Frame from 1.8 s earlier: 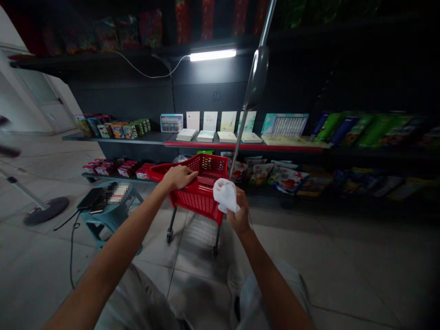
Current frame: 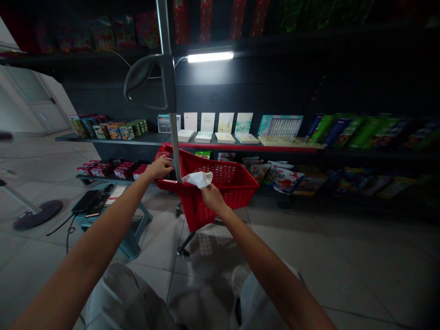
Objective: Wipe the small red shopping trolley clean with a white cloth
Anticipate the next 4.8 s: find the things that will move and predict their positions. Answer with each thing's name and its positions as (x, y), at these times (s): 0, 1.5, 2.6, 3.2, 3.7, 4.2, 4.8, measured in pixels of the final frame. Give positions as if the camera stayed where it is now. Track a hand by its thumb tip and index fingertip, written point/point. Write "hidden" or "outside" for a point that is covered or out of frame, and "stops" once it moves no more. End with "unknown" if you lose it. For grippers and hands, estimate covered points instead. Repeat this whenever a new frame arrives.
white cloth: (199, 180) (237, 180) (204, 185) hidden hidden (200, 199) (187, 208)
left hand: (172, 169)/(173, 172) (185, 177)/(181, 176) (185, 177)/(179, 174) (198, 179)/(184, 181) (205, 177)/(190, 183) (215, 179)/(199, 184) (216, 180)/(201, 183)
right hand: (204, 190)/(199, 182) (241, 188)/(240, 185) (205, 193)/(202, 181) unknown

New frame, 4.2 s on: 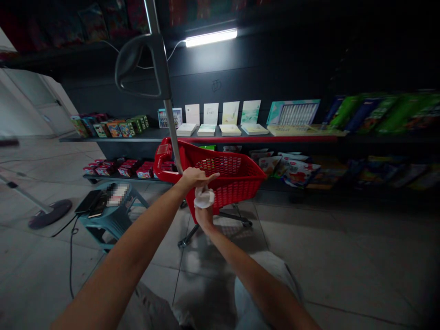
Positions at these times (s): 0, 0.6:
white cloth: (204, 197) (189, 207)
right hand: (197, 201)/(195, 192) (188, 208)/(182, 202)

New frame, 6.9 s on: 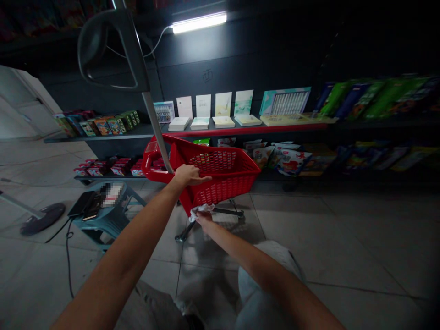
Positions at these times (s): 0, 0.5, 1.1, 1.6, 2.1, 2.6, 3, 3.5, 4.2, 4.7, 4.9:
small red shopping trolley: (208, 178) (209, 179) (207, 179) (206, 180) (205, 181) (201, 180) (200, 180) (196, 180) (194, 178) (188, 176) (186, 176)
white cloth: (200, 211) (185, 214) (214, 203) (222, 190) (231, 176) (234, 179) (236, 182) (229, 191) (205, 196) (200, 206) (204, 206)
left hand: (211, 180)/(195, 179) (214, 180)/(197, 180) (208, 181)/(193, 179) (202, 183)/(191, 178) (201, 183)/(188, 180) (196, 179)/(183, 181) (190, 182)/(177, 181) (179, 177)/(176, 174) (186, 179)/(162, 172) unknown
right hand: (193, 210)/(196, 211) (184, 215)/(186, 208) (213, 200)/(216, 198) unknown

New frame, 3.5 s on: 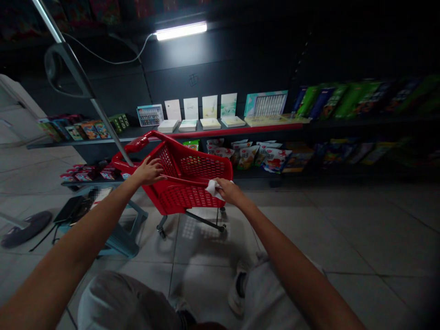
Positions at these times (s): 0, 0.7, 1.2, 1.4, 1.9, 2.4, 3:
small red shopping trolley: (183, 180) (181, 178) (175, 176) (174, 176) (176, 177) (179, 178) (181, 180)
white cloth: (214, 189) (192, 195) (186, 204) (190, 203) (195, 196) (175, 203) (187, 203)
left hand: (166, 178)/(164, 175) (174, 180)/(150, 174) unknown
right hand: (217, 188)/(212, 183) (196, 195)/(192, 190) (193, 202)/(189, 199) (195, 204)/(191, 201) (202, 195)/(199, 192) (178, 208)/(177, 210) (192, 203)/(188, 199)

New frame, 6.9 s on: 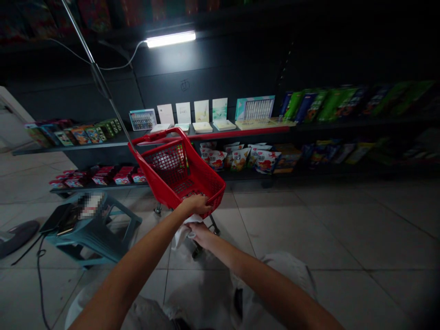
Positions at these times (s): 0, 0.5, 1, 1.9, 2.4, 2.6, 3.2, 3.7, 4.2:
small red shopping trolley: (180, 176) (178, 178) (177, 181) (172, 184) (166, 181) (164, 181) (170, 186) (179, 190) (183, 197)
white cloth: (184, 232) (207, 210) (229, 189) (207, 193) (202, 194) (200, 195) (202, 192) (202, 190) (209, 181)
left hand: (212, 208)/(207, 206) (207, 209)/(198, 209) (202, 213)/(196, 211) (183, 195)/(183, 188) (162, 198)/(146, 188) (163, 199)/(146, 189) (163, 204)/(150, 191) (161, 201)/(158, 191) (162, 205)/(160, 195)

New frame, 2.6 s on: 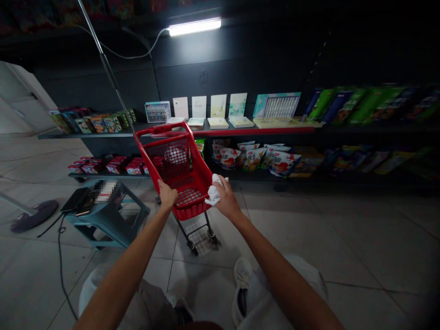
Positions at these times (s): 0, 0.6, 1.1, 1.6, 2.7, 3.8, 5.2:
small red shopping trolley: (178, 174) (184, 179) (192, 184) (197, 192) stops
white cloth: (214, 192) (216, 189) (216, 186) (224, 178) (215, 192) (218, 159) (220, 159)
left hand: (175, 191)/(159, 180) (176, 197)/(164, 183) (174, 194)/(171, 183) (175, 198)/(174, 187) (169, 175)/(167, 168) stops
right hand: (211, 198)/(211, 183) (220, 193)/(212, 180) (219, 191)/(213, 176) (225, 180)/(221, 170) (216, 198)/(215, 179) (216, 166)/(218, 150) (213, 165)/(207, 155)

